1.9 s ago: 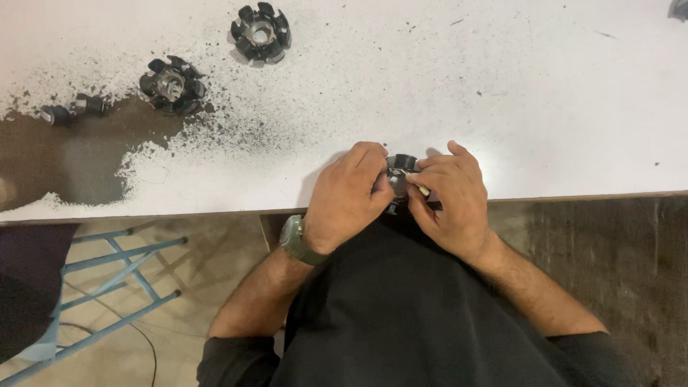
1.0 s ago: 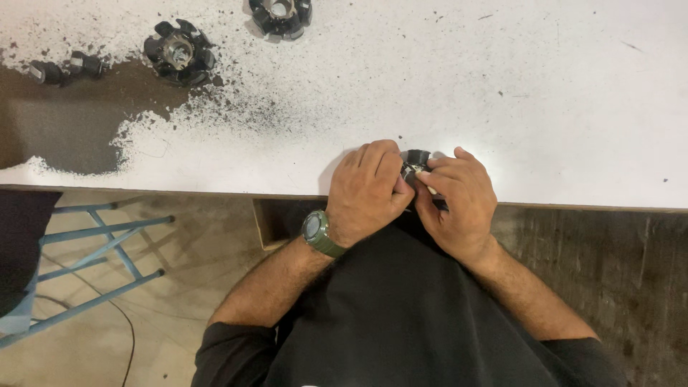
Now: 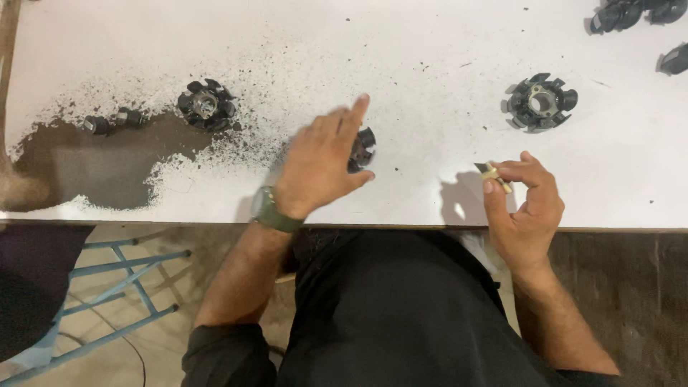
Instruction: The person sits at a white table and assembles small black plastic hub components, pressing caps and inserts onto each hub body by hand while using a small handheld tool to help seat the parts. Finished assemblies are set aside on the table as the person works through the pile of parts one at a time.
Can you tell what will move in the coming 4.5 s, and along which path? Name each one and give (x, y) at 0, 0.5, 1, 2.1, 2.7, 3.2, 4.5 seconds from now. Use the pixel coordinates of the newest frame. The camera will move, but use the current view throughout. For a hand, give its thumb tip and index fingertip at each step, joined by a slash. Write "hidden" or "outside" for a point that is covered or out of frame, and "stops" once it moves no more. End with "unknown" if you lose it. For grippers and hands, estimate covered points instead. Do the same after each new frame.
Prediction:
small blade with cream taped handle: (492, 175) (447, 195) (430, 206) (428, 203) (438, 199) (434, 202) (419, 197)
black spoked hub with metal center: (353, 151) (408, 196) (402, 197) (405, 199) (406, 202) (411, 205) (418, 202)
left hand: (373, 180)/(357, 92) (412, 208)/(416, 176) (402, 201)/(402, 188) (405, 200)/(401, 193) (402, 191)/(401, 178) (404, 193)/(402, 183) (404, 204)/(404, 193)
right hand: (492, 180)/(506, 173) (443, 200)/(452, 191) (423, 206)/(427, 195) (422, 204)/(424, 196) (428, 195)/(435, 188) (427, 202)/(434, 195) (422, 201)/(421, 200)

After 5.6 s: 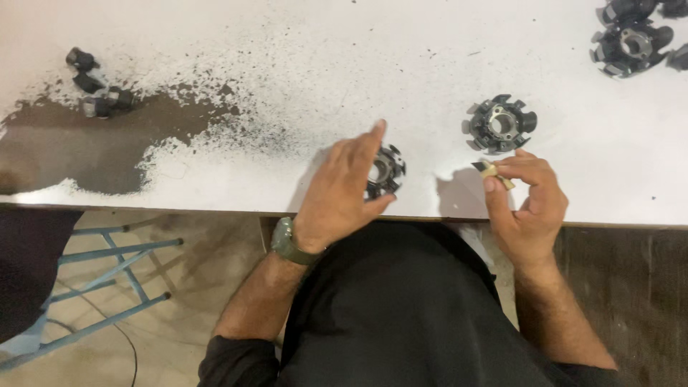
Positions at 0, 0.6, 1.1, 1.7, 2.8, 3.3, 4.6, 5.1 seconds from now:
small blade with cream taped handle: (491, 173) (448, 195) (432, 197) (433, 196) (440, 190) (439, 186) (420, 193) (469, 179)
black spoked hub with metal center: (380, 172) (422, 194) (409, 191) (409, 190) (410, 192) (413, 194) (414, 198) (431, 192)
left hand: (394, 203)/(378, 123) (418, 219)/(427, 192) (405, 193)/(404, 179) (410, 196)/(407, 189) (404, 184)/(403, 165) (407, 183)/(405, 173) (396, 197)/(398, 186) (429, 197)/(406, 155)
right hand: (491, 174)/(504, 170) (443, 194)/(451, 184) (426, 201)/(435, 189) (425, 196)/(429, 185) (434, 190)/(441, 181) (430, 188)/(435, 178) (420, 196)/(424, 194) (467, 183)/(476, 176)

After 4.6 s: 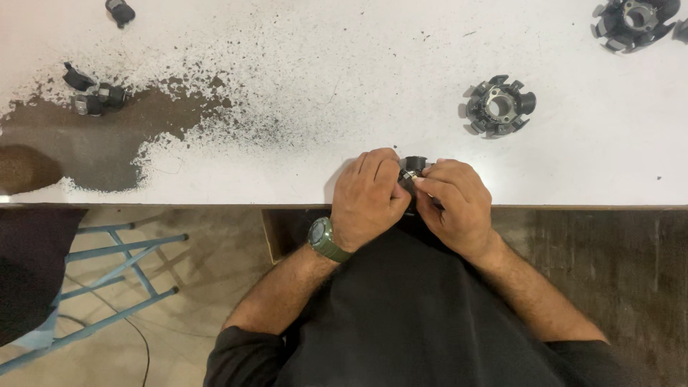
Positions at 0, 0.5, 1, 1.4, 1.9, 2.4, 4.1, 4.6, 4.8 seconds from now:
small blade with cream taped handle: (416, 180) (465, 163) (621, 152) (640, 169) (678, 188) outside hidden (491, 150) (482, 152)
black spoked hub with metal center: (635, 19) (635, 19) (635, 19) (635, 19) (635, 19) (570, 200) hidden hidden hidden
black spoked hub with metal center: (499, 106) (499, 106) (499, 106) (499, 106) (571, 107) (548, 202) hidden hidden hidden
black spoked hub with metal center: (410, 184) (420, 176) (520, 91) (627, 40) (602, 90) (577, 197) hidden hidden hidden
bunch of small black plastic bobbins: (95, 94) (95, 94) (95, 94) (95, 94) (95, 94) hidden (207, 4) (383, 100) (384, 101)
left hand: (393, 184)/(394, 173) (424, 183)/(400, 141) (528, 133)/(541, 63) (626, 97)/(664, 12) (596, 136)/(649, 58) (545, 224)/(635, 179) outside (390, 124)/(389, 62) (351, 139)/(337, 126)
right hand: (416, 182)/(419, 180) (464, 167)/(472, 159) (615, 159)/(633, 155) (639, 176)/(660, 176) (678, 195)/outside outside (573, 89)/(579, 87) (499, 152)/(505, 148) (491, 157)/(493, 152)

